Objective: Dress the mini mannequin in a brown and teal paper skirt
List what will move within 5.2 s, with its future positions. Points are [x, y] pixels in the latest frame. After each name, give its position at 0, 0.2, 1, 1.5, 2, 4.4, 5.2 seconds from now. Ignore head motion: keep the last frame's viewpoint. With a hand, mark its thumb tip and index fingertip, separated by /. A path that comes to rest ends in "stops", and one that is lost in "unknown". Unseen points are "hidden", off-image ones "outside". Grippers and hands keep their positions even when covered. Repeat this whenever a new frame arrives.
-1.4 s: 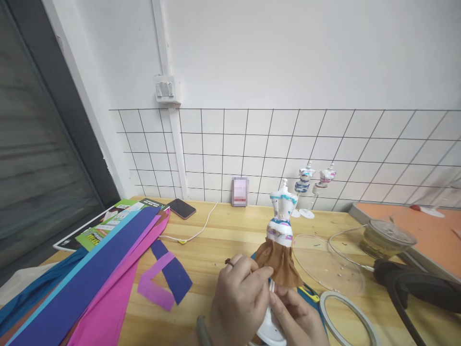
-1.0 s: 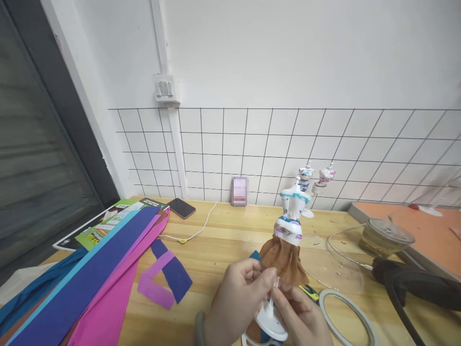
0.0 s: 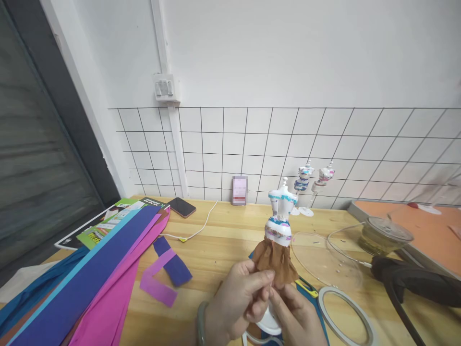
mini mannequin with brown paper skirt: [277, 243] [277, 243] [276, 241] [264, 236] [233, 233] [229, 230] [229, 229]
teal paper strip: [310, 300] [310, 300] [310, 300] [310, 300] [310, 300] [317, 316] [301, 303]
thin tape roll with loose white end: [261, 338] [261, 338] [261, 338] [261, 338] [261, 338] [261, 338] [282, 203]
left hand: [273, 271]/[268, 281] [273, 270]/[265, 281] [277, 279]/[269, 276] [262, 266]/[264, 274] [227, 247]/[236, 242] [225, 256]/[224, 258] [218, 263]/[222, 258]
right hand: [267, 292]/[265, 300] [268, 293]/[264, 300] [270, 290]/[273, 304] [269, 290]/[268, 282] [270, 283]/[266, 273] [327, 295]/[325, 271] [287, 223]/[287, 223]

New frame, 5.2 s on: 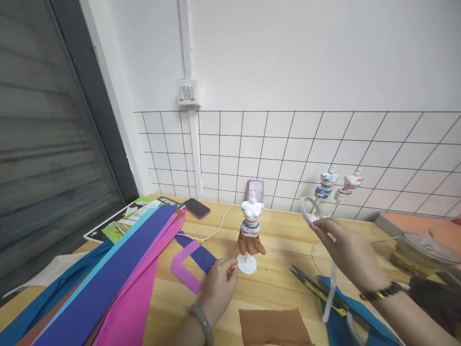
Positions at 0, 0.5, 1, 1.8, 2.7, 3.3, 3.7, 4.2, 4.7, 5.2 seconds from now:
teal paper strip: [346, 315] [346, 315] [346, 330] outside [318, 319] [297, 296] [288, 282] [270, 263] [265, 259] [265, 260]
thin tape roll with loose white end: [312, 211] [285, 247] stops
brown paper piece: [274, 327] [282, 330] [211, 290] [196, 290] stops
left hand: [237, 268]/[241, 263] outside/[263, 326] [196, 278]/[206, 267] [254, 265]/[250, 258] [256, 258]/[255, 258] [253, 256]/[253, 258] [256, 259]/[256, 258] [254, 258]/[253, 258] stops
right hand: [313, 232]/[312, 233] [304, 262]/[298, 258] [344, 290]/[344, 294] [322, 307]/[325, 315] [294, 295]/[288, 301] [264, 259]/[261, 263] [263, 257]/[260, 263] [267, 256]/[264, 259] [270, 254]/[265, 254] [270, 254]/[264, 254]

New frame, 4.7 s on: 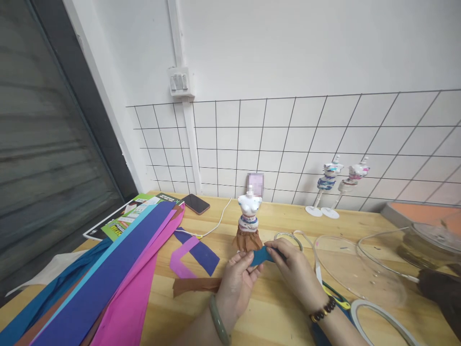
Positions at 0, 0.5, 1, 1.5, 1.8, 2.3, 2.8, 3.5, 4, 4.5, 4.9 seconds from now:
mini mannequin with brown paper skirt: [248, 230] [248, 230] [248, 230] [248, 230] [246, 231] [275, 240] [270, 240] [264, 246] [259, 251] [261, 240] [262, 233]
teal paper strip: [263, 256] [263, 256] [297, 300] [293, 283] stops
left hand: [252, 253]/[251, 253] [251, 253]/[251, 254] [252, 254]/[252, 254] [244, 252]/[246, 257] [229, 245]/[234, 258] [247, 250]/[257, 260] [258, 258]/[260, 257] [256, 257]/[244, 233] [260, 255]/[258, 242] [251, 250]/[246, 228] [253, 252]/[240, 235]
right hand: [269, 250]/[264, 249] [270, 249]/[264, 249] [274, 270]/[271, 273] [260, 213]/[263, 197] [242, 197]/[250, 200] [294, 201]/[285, 197] [286, 198]/[277, 194] [274, 202]/[264, 195] [262, 212]/[251, 203] [270, 202]/[258, 194] [269, 198]/[265, 192]

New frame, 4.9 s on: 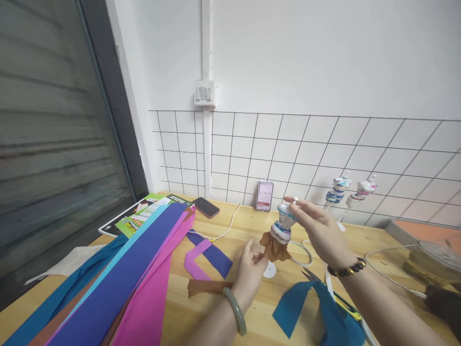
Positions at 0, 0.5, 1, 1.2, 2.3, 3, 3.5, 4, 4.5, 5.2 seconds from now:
teal paper strip: [310, 287] [310, 287] [310, 287] [310, 287] [283, 280] [292, 299] outside stops
thin tape roll with loose white end: [299, 253] [299, 253] [299, 253] [299, 253] [299, 253] [299, 253] [300, 252] [309, 259] [301, 313] [307, 338]
left hand: [269, 257]/[254, 240] [270, 255]/[258, 238] [263, 248]/[260, 239] [263, 248]/[258, 238] [261, 251]/[254, 237] [258, 245]/[251, 236] [263, 260]/[259, 246] [282, 275]/[286, 271] [296, 279]/[301, 282] [306, 300]/[309, 292]
right hand: [292, 206]/[286, 200] [288, 207]/[281, 202] [306, 218]/[299, 207] [312, 247]/[306, 239] [272, 263]/[269, 275] [284, 269]/[278, 276] [313, 265]/[305, 263] [326, 284]/[314, 278] [320, 335]/[303, 324] [330, 338]/[319, 338]

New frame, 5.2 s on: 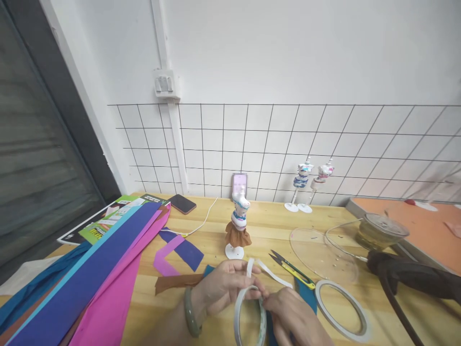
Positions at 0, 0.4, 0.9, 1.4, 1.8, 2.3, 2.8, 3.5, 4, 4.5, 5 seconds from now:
thin tape roll with loose white end: [250, 317] [257, 326] [252, 332] [256, 335] [257, 335] [253, 332] [250, 322] [257, 319] [261, 304] [268, 309] [273, 306]
left hand: [255, 282]/[260, 274] [268, 338]/[271, 329] outside/[268, 314] [265, 304]/[261, 304] [258, 307]/[259, 322] [253, 304]/[258, 319] [248, 300]/[252, 313] [250, 291]/[248, 302] [247, 280]/[249, 290] [250, 278]/[255, 288] [248, 275]/[251, 287]
right hand: [276, 312]/[266, 314] [272, 315]/[262, 293] [272, 309]/[271, 320] [275, 307]/[276, 316] [273, 310]/[275, 324] [270, 315]/[273, 327] [263, 333]/[277, 335] [275, 314]/[280, 324] [279, 302]/[284, 314] [271, 298]/[267, 300] [270, 296]/[265, 292]

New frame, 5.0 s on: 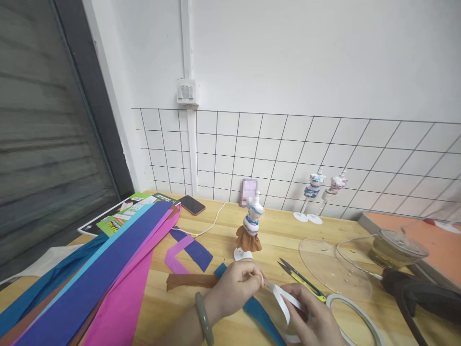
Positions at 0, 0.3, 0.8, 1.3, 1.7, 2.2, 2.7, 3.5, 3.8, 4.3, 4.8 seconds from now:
thin tape roll with loose white end: [288, 309] [285, 308] [269, 290] [260, 290] [259, 290] [253, 281] [244, 281] [243, 278] [242, 278] [243, 277] [236, 273]
left hand: [262, 278]/[264, 290] [257, 275]/[257, 286] [248, 267]/[248, 279] [242, 246]/[244, 243] [235, 237]/[235, 239] [237, 238]/[233, 232] [235, 235]/[231, 230] [237, 235]/[233, 230] [238, 236]/[233, 231] stops
right hand: [282, 302]/[276, 298] [281, 296]/[272, 289] [264, 274]/[269, 284] [256, 278]/[260, 286] [256, 281]/[258, 287] [252, 270]/[255, 280] [241, 254]/[245, 267] [240, 252]/[243, 265] [241, 253]/[242, 264] [240, 253]/[242, 265] [235, 261]/[236, 268]

